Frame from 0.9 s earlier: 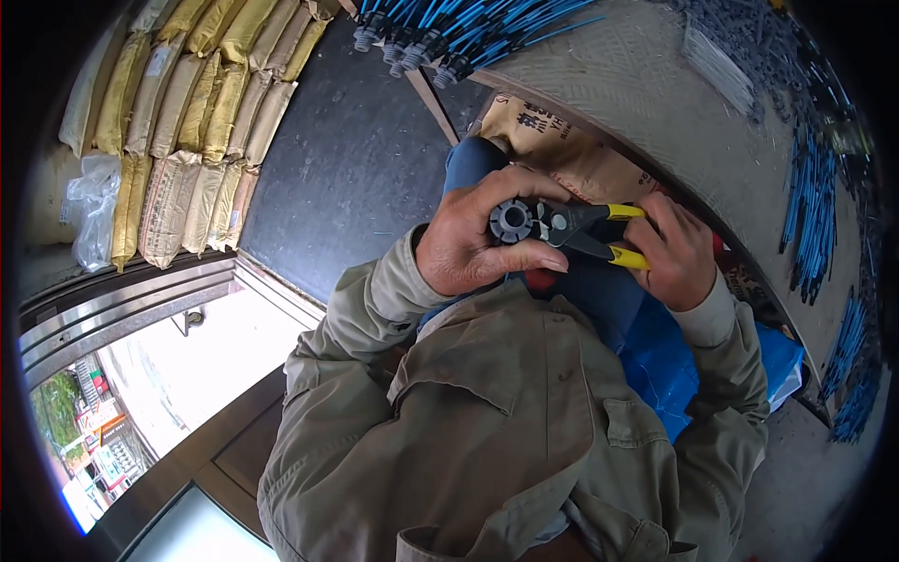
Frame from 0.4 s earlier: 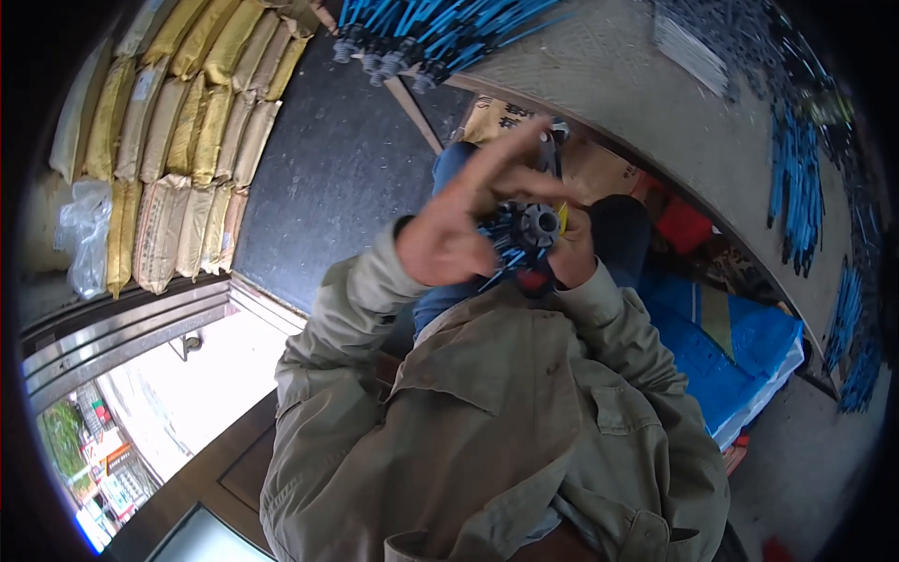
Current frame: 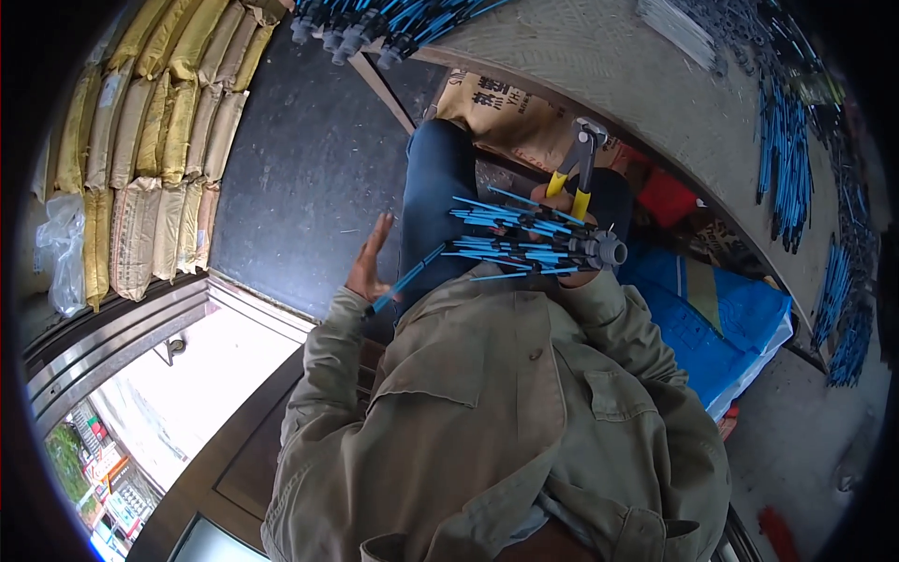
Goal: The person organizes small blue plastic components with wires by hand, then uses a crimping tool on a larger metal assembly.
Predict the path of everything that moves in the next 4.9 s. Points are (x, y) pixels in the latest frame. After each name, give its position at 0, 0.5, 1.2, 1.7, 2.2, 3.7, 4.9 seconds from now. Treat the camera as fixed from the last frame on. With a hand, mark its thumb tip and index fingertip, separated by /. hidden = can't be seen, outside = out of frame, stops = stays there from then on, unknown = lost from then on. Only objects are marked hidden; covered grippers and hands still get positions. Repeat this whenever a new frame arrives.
yellow-handled crimping pliers: (577, 171) (504, 184) (560, 201) (570, 284) (527, 272) (549, 217) (557, 227)
gray hub assembly with blue ribs: (545, 244) (440, 258) (434, 237) (475, 291) (418, 266) (462, 219) (447, 230)
left hand: (396, 301)/(379, 211) (505, 276)/(475, 195) (497, 245)/(477, 226) (508, 310)/(503, 258) (475, 322)/(479, 235) (522, 268)/(508, 199) (500, 288)/(493, 220)
right hand: (554, 222)/(537, 206) (479, 232)/(472, 210) (570, 167)/(567, 161) (608, 307)/(604, 255) (589, 324)/(580, 224) (596, 241)/(589, 198) (598, 266)/(598, 235)

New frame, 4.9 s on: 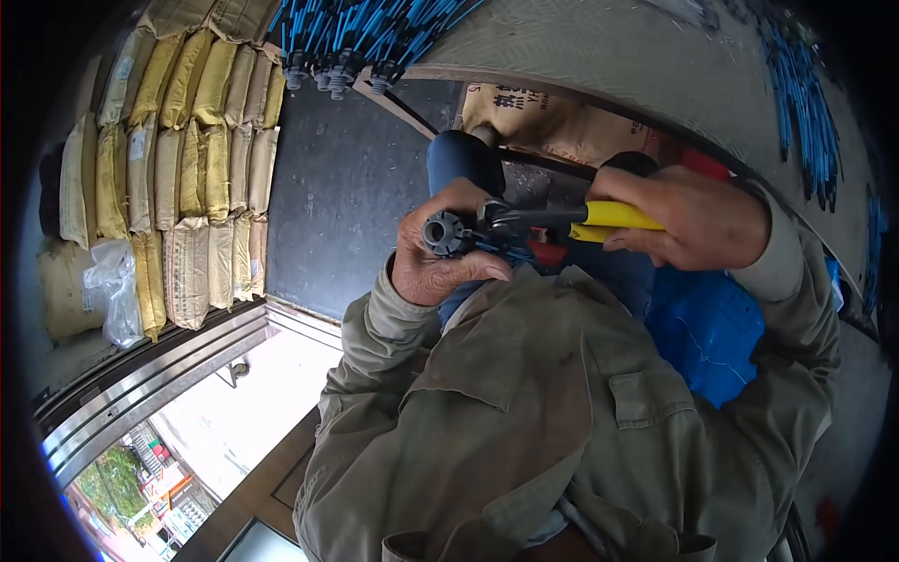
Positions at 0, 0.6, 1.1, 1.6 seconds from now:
yellow-handled crimping pliers: (565, 218) (582, 209) (602, 209) (567, 184)
gray hub assembly with blue ribs: (457, 236) (466, 225) (487, 230) (471, 218)
left hand: (515, 285)/(499, 221) (493, 268)/(488, 191) (515, 287)/(517, 202) (462, 239)/(470, 180)
right hand: (611, 251)/(609, 219) (610, 227)/(597, 200) (654, 225)/(642, 190) (619, 216)/(610, 155)

